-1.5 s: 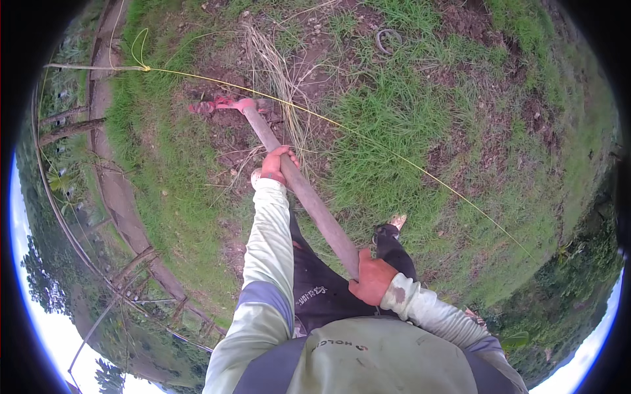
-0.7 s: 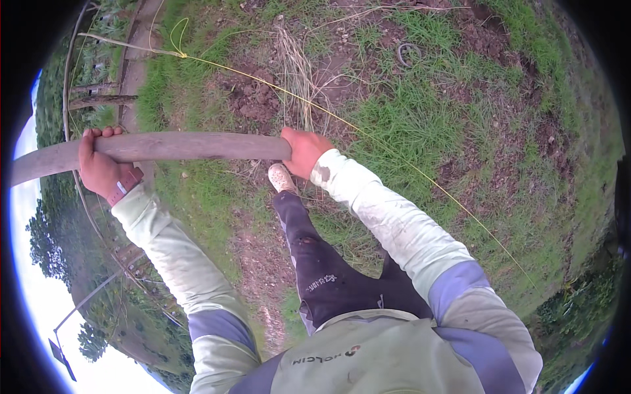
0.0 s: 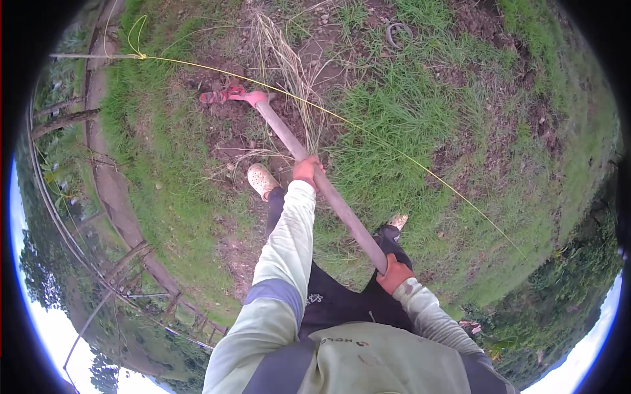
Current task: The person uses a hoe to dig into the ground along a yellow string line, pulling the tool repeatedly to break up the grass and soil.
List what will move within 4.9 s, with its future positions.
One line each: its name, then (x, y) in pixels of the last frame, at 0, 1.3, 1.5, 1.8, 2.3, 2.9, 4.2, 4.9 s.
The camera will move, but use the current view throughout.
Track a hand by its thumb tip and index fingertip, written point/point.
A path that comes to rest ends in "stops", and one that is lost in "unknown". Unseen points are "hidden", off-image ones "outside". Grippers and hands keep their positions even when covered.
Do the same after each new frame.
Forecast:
wooden-handled hoe with red head: (292, 145) (284, 157) (253, 171) (276, 146) (298, 155) (265, 198) (390, 208) (409, 238)
left hand: (316, 157)/(313, 157) (316, 175)/(314, 175) (296, 182)/(295, 184) (307, 154)/(301, 153) (323, 173)/(320, 173) (325, 203)/(318, 201) (405, 214)/(404, 214) (439, 249)/(434, 248)
right hand: (380, 274)/(390, 262) (398, 278)/(407, 264) (401, 263)/(405, 253) (400, 241)/(403, 230) (382, 287)/(392, 275) (418, 251)/(422, 244) (442, 315)/(451, 305) (461, 286)/(466, 278)

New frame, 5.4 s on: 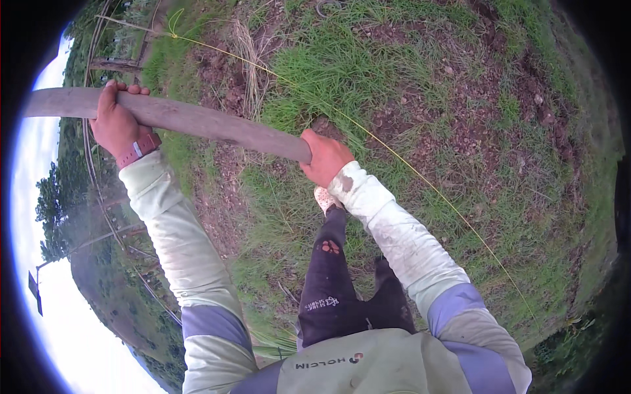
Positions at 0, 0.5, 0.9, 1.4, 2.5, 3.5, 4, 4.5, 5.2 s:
wooden-handled hoe with red head: (158, 111) (305, 134) (297, 149) (308, 168) (302, 168) (409, 204) (389, 215) (340, 190) (389, 212)
left hand: (116, 85)/(115, 86) (320, 141)/(322, 143) (300, 125)/(299, 127) (326, 181)/(327, 182) (325, 181)/(323, 182) (409, 207)/(407, 207) (412, 238)/(408, 236) (387, 192)/(374, 189) (406, 226)/(403, 225)
right hand: (305, 163)/(308, 146) (361, 267)/(375, 255) (327, 258)/(338, 233) (384, 283)/(393, 270) (386, 277)/(395, 268) (439, 314)/(447, 306) (438, 322)/(445, 315) (440, 247)/(443, 241) (432, 317)/(441, 310)

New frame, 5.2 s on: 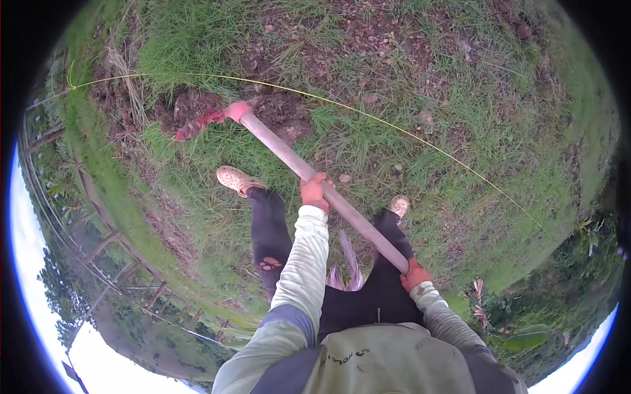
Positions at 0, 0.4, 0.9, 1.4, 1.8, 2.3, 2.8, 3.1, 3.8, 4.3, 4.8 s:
wooden-handled hoe with red head: (292, 160) (274, 145) (296, 172) (359, 185) (344, 188) (257, 281) (421, 188) (402, 188) (369, 236) (384, 175) (387, 193)
left hand: (320, 169)/(317, 168) (308, 154)/(302, 154) (329, 182)/(328, 184) (374, 189)/(372, 190) (372, 202)/(371, 202) (187, 284)/(190, 275) (412, 182)/(409, 183) (414, 196)/(413, 197) (424, 240)/(416, 238) (403, 177)/(396, 175) (414, 203)/(412, 203)
right hand: (401, 273)/(409, 261) (397, 250)/(405, 238) (414, 272)/(420, 264) (436, 293)/(440, 283) (434, 298)/(441, 288) (398, 226)/(401, 212) (468, 279)/(474, 268) (461, 277)/(466, 267) (460, 261)/(462, 252) (462, 250)/(466, 240) (465, 270)/(470, 259)

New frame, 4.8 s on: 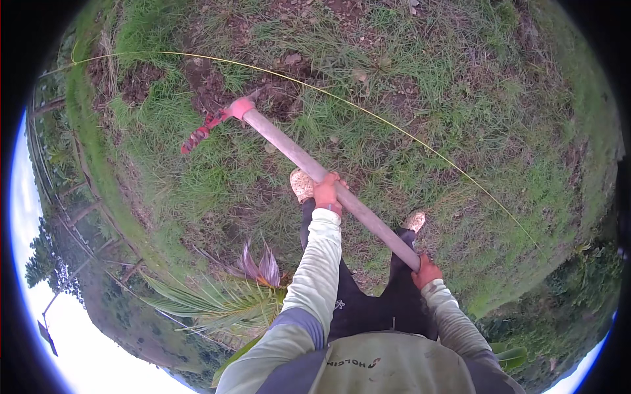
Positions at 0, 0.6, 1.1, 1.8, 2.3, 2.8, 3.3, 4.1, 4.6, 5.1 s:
wooden-handled hoe with red head: (302, 160) (235, 183) (293, 135) (251, 197) (375, 187) (401, 186) (387, 200) (416, 193) (408, 210) (404, 236)
left hand: (336, 173)/(335, 174) (287, 187)/(283, 187) (311, 141)/(311, 142) (312, 214)/(302, 208) (412, 199)/(396, 192) (402, 188)/(400, 190) (430, 231)/(422, 224) (413, 191)/(407, 191) (434, 224)/(428, 222) (435, 225)/(418, 225)
right hand: (414, 273)/(423, 259) (404, 244)/(408, 233) (383, 280)/(395, 266) (403, 269)/(409, 258) (460, 266)/(463, 257) (441, 322)/(453, 311) (459, 302)/(466, 295) (476, 278)/(481, 267) (470, 285)/(474, 276) (467, 234)/(470, 223)

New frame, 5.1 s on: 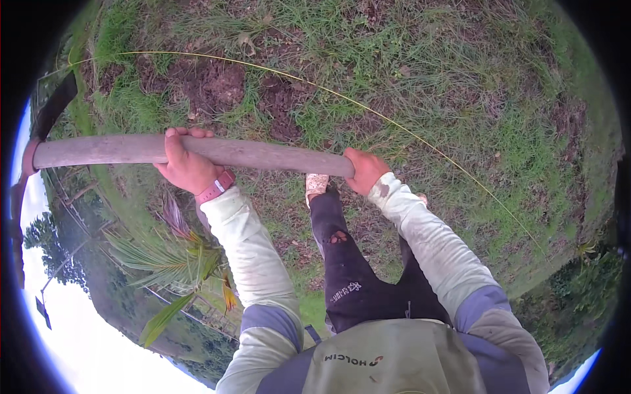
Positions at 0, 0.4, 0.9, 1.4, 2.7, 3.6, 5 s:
wooden-handled hoe with red head: (158, 149) (282, 132) (302, 153) (267, 139) (310, 195) (387, 197) (388, 197)
left hand: (182, 135)/(177, 140) (298, 135)/(300, 137) (328, 168)/(323, 166) (307, 148)/(298, 147) (334, 177)/(326, 175) (411, 211)/(409, 210) (417, 213)/(409, 210)
right hand: (351, 180)/(351, 164) (359, 267)/(376, 251) (393, 269)/(401, 258) (398, 247)/(403, 234) (435, 211)/(437, 202) (452, 275)/(456, 267) (454, 275)/(458, 267)

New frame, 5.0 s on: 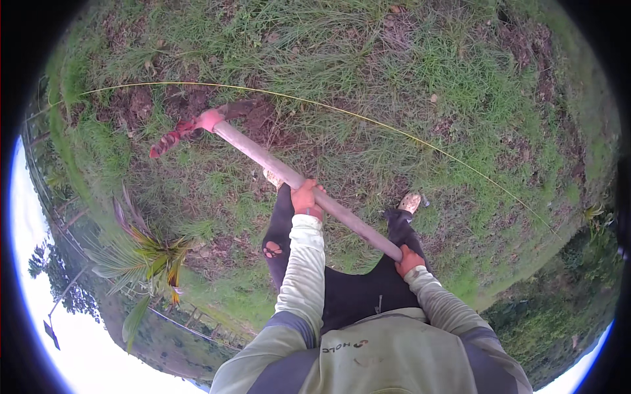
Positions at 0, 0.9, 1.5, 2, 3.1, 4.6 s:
wooden-handled hoe with red head: (276, 166) (283, 138) (207, 211) (334, 171) (375, 194) (384, 199)
left hand: (313, 180)/(306, 178) (296, 142)/(296, 144) (256, 204)/(256, 202) (352, 178)/(337, 178) (405, 215)/(399, 211) (418, 211)/(414, 210)
right hand: (397, 261)/(403, 250) (380, 251)/(388, 241) (393, 241)/(396, 227) (444, 239)/(448, 230) (448, 300)/(456, 293) (461, 261)/(465, 252)

